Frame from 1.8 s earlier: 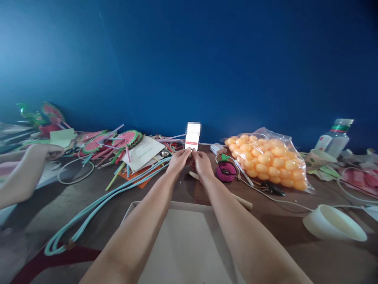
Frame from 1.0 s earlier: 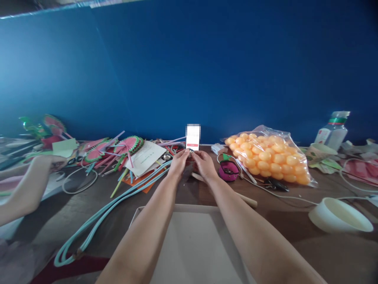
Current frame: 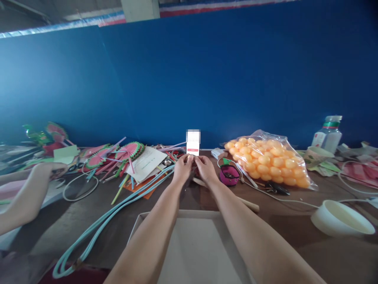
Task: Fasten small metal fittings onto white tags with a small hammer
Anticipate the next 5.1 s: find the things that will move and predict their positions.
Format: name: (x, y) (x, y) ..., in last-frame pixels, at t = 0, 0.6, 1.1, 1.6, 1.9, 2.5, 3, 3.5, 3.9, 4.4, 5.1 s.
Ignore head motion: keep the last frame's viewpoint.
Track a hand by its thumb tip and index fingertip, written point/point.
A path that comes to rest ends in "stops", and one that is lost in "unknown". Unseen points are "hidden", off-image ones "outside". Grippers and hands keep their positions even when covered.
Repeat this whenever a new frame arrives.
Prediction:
small hammer with wooden handle: (236, 198) (236, 198) (236, 198) (236, 198) (236, 198) (234, 198) (239, 204) (218, 180) stops
small shiny round metal piece: (193, 158) (193, 158) (194, 158) (192, 158) (193, 158) (186, 160) stops
left hand: (193, 155)/(194, 156) (190, 153)/(195, 159) (194, 156)/(196, 157) (188, 152)/(195, 158) (194, 155)/(196, 157) (184, 153)/(183, 157) (179, 154)/(181, 157) (181, 156)/(182, 157) (183, 156)/(183, 157) stops
right hand: (195, 156)/(194, 158) (196, 156)/(195, 158) (196, 156)/(194, 159) (195, 156)/(194, 159) (195, 156)/(195, 159) (191, 179)/(196, 174) (195, 182)/(196, 177) (195, 164)/(193, 159) (194, 162)/(191, 155) stops

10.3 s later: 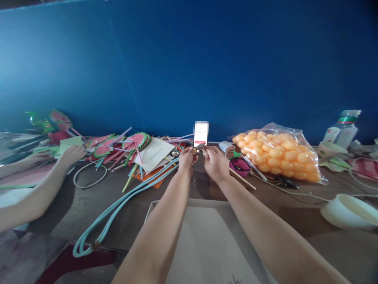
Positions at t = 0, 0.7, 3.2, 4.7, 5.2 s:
small hammer with wooden handle: (230, 169) (230, 171) (239, 187) stops
small shiny round metal piece: (196, 151) (194, 151) (239, 150) (200, 142) (193, 147)
left hand: (194, 147)/(194, 147) (191, 148)/(191, 148) (237, 146)/(231, 139) (196, 139)/(196, 139) (189, 143)/(190, 145)
right hand: (207, 154)/(203, 146) (205, 155)/(202, 149) (185, 177)/(182, 176) (190, 176)/(188, 174) (197, 165)/(195, 164)

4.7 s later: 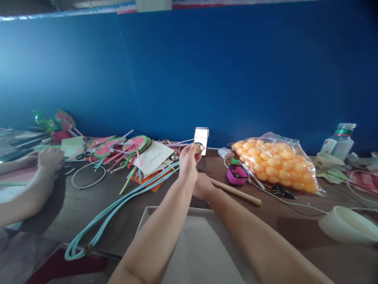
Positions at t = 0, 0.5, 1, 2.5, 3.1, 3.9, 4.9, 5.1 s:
small shiny round metal piece: (198, 148) (192, 152) (194, 156) (198, 154) stops
left hand: (195, 144)/(195, 144) (188, 148)/(189, 150) (191, 151)/(191, 152) (201, 151)/(198, 149) stops
right hand: (187, 181)/(186, 179) (195, 170)/(193, 169) (198, 160)/(200, 159) (203, 155)/(203, 154) stops

